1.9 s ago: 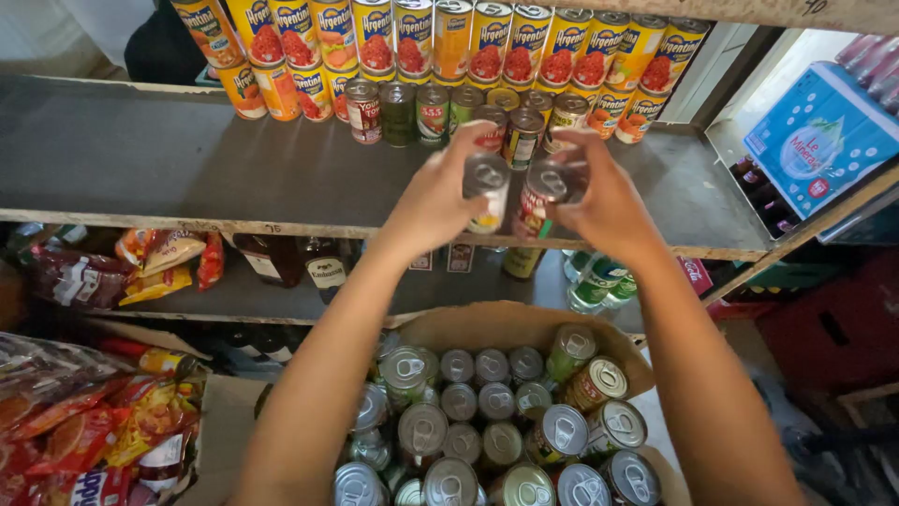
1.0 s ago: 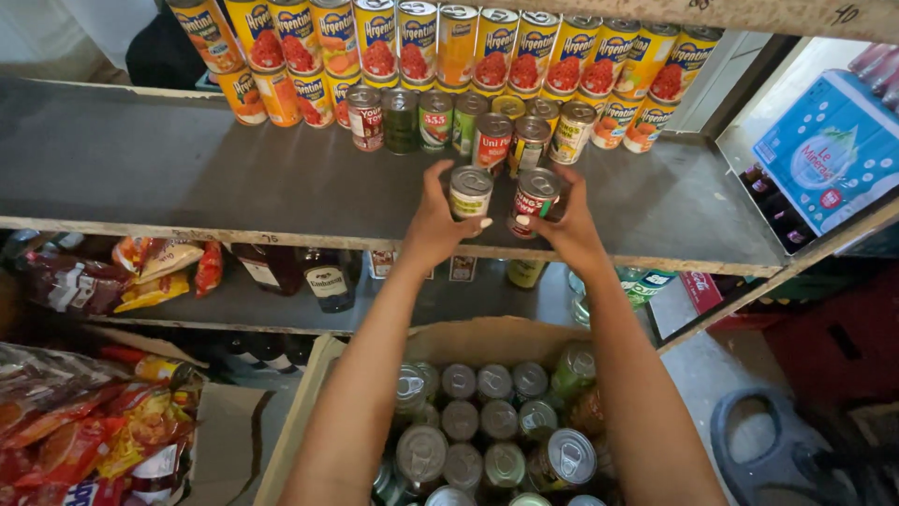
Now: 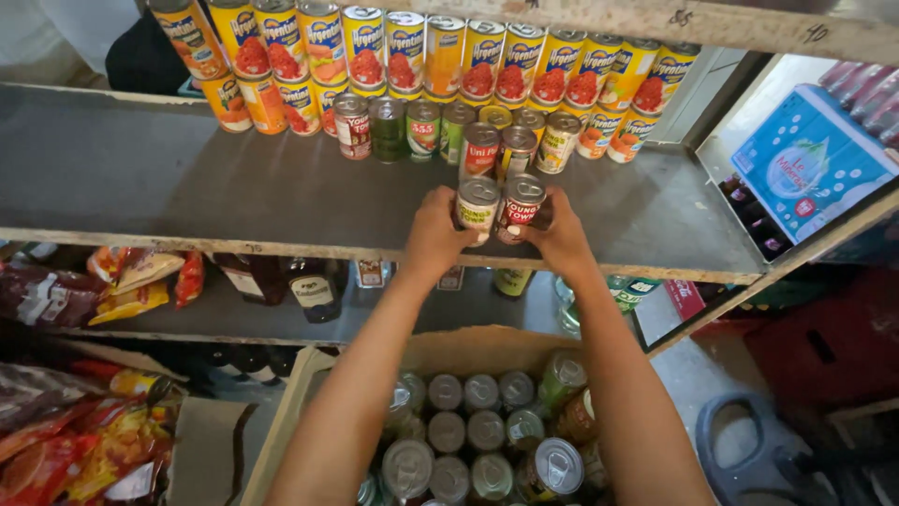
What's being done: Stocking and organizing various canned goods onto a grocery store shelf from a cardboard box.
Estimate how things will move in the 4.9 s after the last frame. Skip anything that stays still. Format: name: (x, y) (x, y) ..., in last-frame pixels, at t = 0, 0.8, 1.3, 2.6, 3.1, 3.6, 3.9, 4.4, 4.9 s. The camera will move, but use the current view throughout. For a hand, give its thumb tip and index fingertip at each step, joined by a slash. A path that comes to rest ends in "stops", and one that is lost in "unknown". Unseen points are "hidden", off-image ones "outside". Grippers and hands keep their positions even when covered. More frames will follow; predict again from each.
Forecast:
white and yellow Young's Town can: (476, 208) (572, 179) (594, 161) (594, 146) stops
red Young's Town can: (520, 208) (608, 178) (625, 166) (626, 143) (629, 140) (627, 137) (624, 145) stops
green Fresca can: (560, 379) (560, 379) (560, 379) (560, 379) (560, 379) (560, 379) (560, 379) (560, 379) (580, 380)
yellow 555 can: (577, 416) (577, 416) (577, 416) (577, 416) (577, 416) (577, 416) (577, 416) (577, 416) (600, 412)
left hand: (477, 233)/(459, 202) (577, 200)/(556, 166) (604, 182)/(578, 143) (608, 196)/(607, 167) (608, 195)/(602, 155) (621, 177)/(625, 142) (540, 239)/(556, 194) (484, 386)/(479, 359) (571, 368)/(598, 348)
right hand: (516, 228)/(533, 188) (605, 192)/(639, 157) (622, 178)/(650, 150) (619, 188)/(627, 163) (618, 193)/(625, 160) (635, 176)/(637, 156) (669, 186)/(668, 167) (618, 355)/(611, 333) (607, 423)/(620, 379)

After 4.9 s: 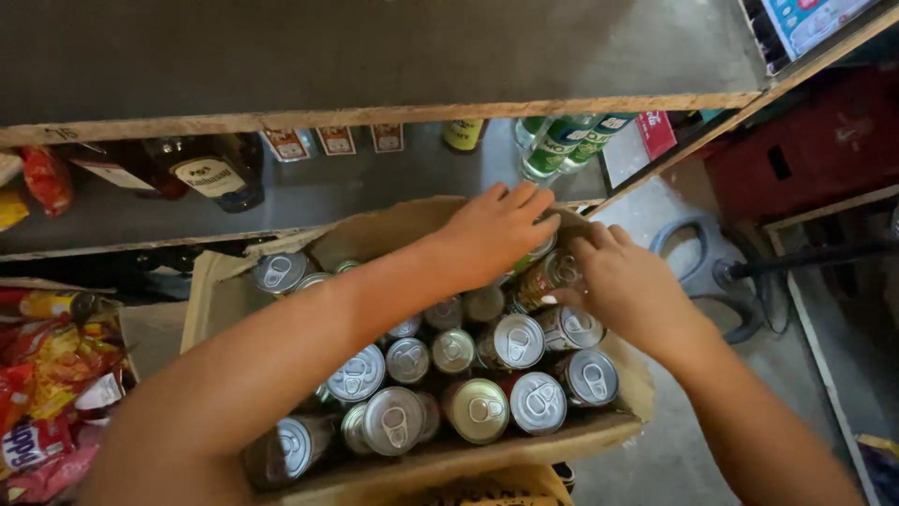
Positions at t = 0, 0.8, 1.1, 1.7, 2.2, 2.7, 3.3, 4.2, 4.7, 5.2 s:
green Fresca can: (528, 250) (372, 34) (270, 28) (270, 39) (262, 39) (126, 20) outside outside stops
yellow 555 can: (548, 280) (535, 83) (440, 21) (410, 40) (335, 33) (220, 13) outside outside outside outside
left hand: (519, 247)/(550, 222) (374, 67)/outside (283, 49)/outside (291, 73)/outside (260, 78)/(216, 37) (132, 61)/(74, 5) (32, 32)/outside outside outside outside
right hand: (556, 302)/(572, 253) (551, 95)/(566, 14) (432, 25)/outside (407, 65)/(416, 11) (333, 66)/outside (215, 49)/outside (123, 23)/outside (110, 16)/outside (106, 16)/outside (102, 13)/outside

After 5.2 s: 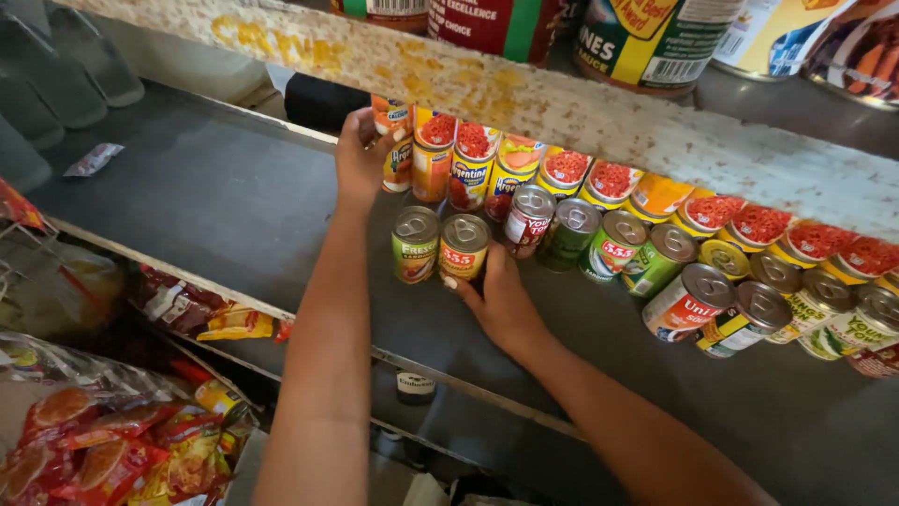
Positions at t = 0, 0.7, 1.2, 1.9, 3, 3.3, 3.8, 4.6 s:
green Fresca can: (414, 245) (414, 245) (414, 245) (431, 238) (439, 221) (439, 213) (435, 208) (436, 204)
yellow 555 can: (462, 249) (464, 251) (464, 255) (475, 264) (483, 237) (482, 235) (479, 233) (481, 219)
left hand: (398, 132)/(381, 111) (407, 144)/(399, 129) (395, 228)/(365, 197) (441, 270)/(415, 238) (441, 261)/(431, 245) (442, 260)/(442, 232) (445, 235)/(406, 182) (463, 250)/(471, 208)
right hand: (450, 282)/(477, 243) (451, 282)/(479, 244) (449, 284)/(479, 245) (456, 284)/(497, 242) (476, 275)/(480, 259) (469, 282)/(468, 257) (469, 283)/(462, 265) (480, 284)/(479, 248)

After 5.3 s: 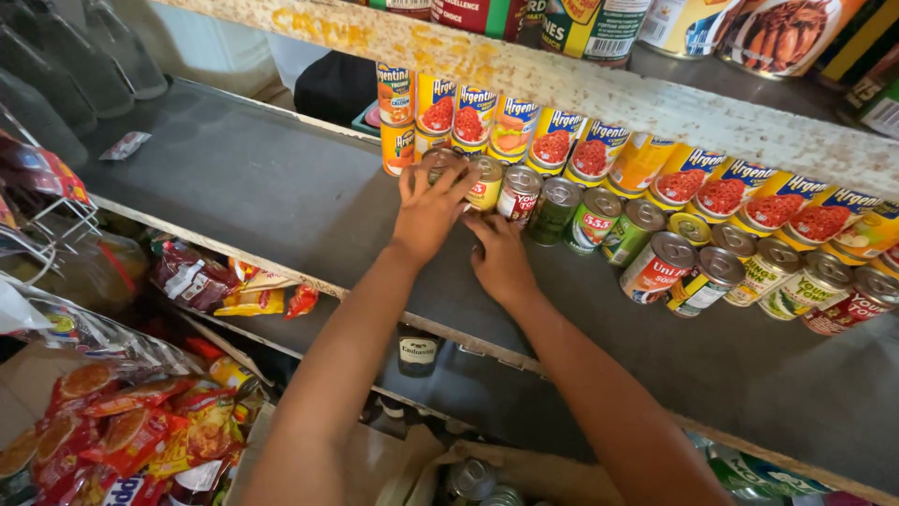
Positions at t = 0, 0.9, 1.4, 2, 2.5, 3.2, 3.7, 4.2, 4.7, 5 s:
red Uni Pak can: (656, 267) (656, 267) (656, 267) (656, 267) (652, 271) (558, 293) (536, 284) (408, 235) (403, 203) (407, 177)
dark green Young's Town can: (704, 282) (704, 282) (704, 282) (704, 282) (697, 284) (602, 291) (581, 283) (451, 234) (445, 218) (447, 217)
left hand: (461, 207)/(477, 172) (438, 198)/(417, 171) (459, 242)/(451, 196) (655, 281)/(635, 231) (658, 288)/(638, 249) (569, 319)/(541, 282) (537, 310)/(516, 275) (405, 261)/(388, 226) (400, 227)/(390, 202) (405, 200)/(394, 168)
right hand: (477, 251)/(465, 215) (475, 250)/(469, 209) (485, 262)/(499, 214) (707, 302)/(767, 272) (678, 311)/(723, 291) (596, 330)/(622, 281) (560, 316)/(594, 267) (452, 264)/(461, 212) (435, 246)/(453, 195) (432, 243)/(455, 196)

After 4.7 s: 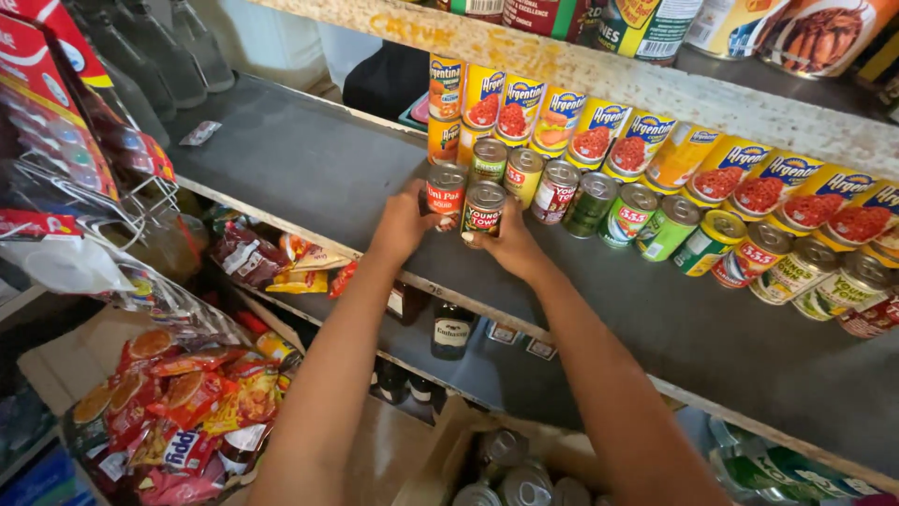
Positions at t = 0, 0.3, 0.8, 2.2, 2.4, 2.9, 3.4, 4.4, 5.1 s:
red Uni Pak can: (445, 195) (450, 173) (454, 161) stops
dark green Young's Town can: (482, 212) (485, 211) (481, 213) (614, 291) (684, 326) (709, 332) (702, 331) (701, 327) (876, 354)
green Fresca can: outside outside outside outside outside outside (645, 335) (651, 314) (824, 329)
left hand: (441, 218)/(433, 194) (446, 193)/(438, 164) (450, 182)/(443, 157) (522, 376)/(537, 276) (566, 494)/(625, 430) outside/(576, 476) (650, 336)/(668, 260) (640, 343)/(623, 304) (809, 361)/(794, 305)
right hand: (471, 237)/(491, 191) (470, 234)/(493, 191) (465, 238)/(492, 194) (599, 313)/(623, 275) (664, 350)/(695, 314) (684, 360)/(719, 318) (680, 359)/(720, 317) (697, 359)/(727, 327) (857, 382)/(898, 352)

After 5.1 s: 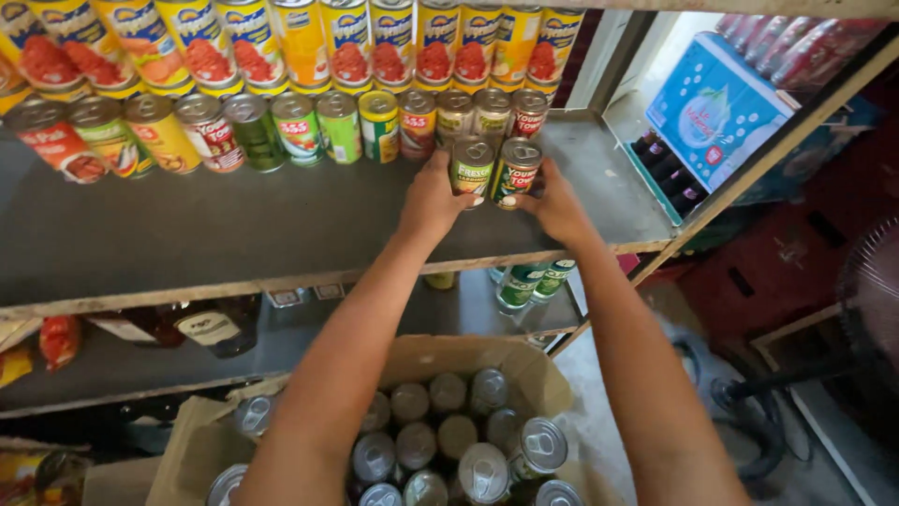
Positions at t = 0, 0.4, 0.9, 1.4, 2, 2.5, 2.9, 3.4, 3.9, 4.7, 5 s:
dark green Young's Town can: (515, 171) (515, 169) (516, 143) (516, 139) (516, 138) (515, 140) (520, 137) (481, 172) stops
green Fresca can: (471, 170) (472, 168) (476, 167) (475, 166) (479, 141) (479, 142) (479, 152) stops
silver-topped red and white can: (256, 416) (256, 416) (256, 416) (256, 416) (256, 416) (256, 416) (260, 416) (266, 416) (272, 415) (286, 411) (290, 407)
red-orange pull-tab can: outside outside outside outside outside outside outside outside outside outside (352, 447)
left hand: (476, 199)/(449, 160) (477, 201)/(454, 156) (477, 196)/(456, 159) (478, 194)/(454, 160) (482, 171)/(455, 139) (484, 171)/(451, 136) (454, 182)/(431, 129) (285, 399)/(272, 358) (265, 457)/(222, 448) (270, 444)/(233, 418) (245, 445)/(233, 395)
right hand: (511, 198)/(523, 163) (510, 196)/(527, 159) (510, 170)/(524, 139) (513, 164)/(538, 138) (513, 164)/(537, 138) (514, 167)/(537, 140) (512, 165)/(536, 136) (520, 178)/(536, 159) (355, 447)/(334, 416) outside (364, 467)/(334, 417)

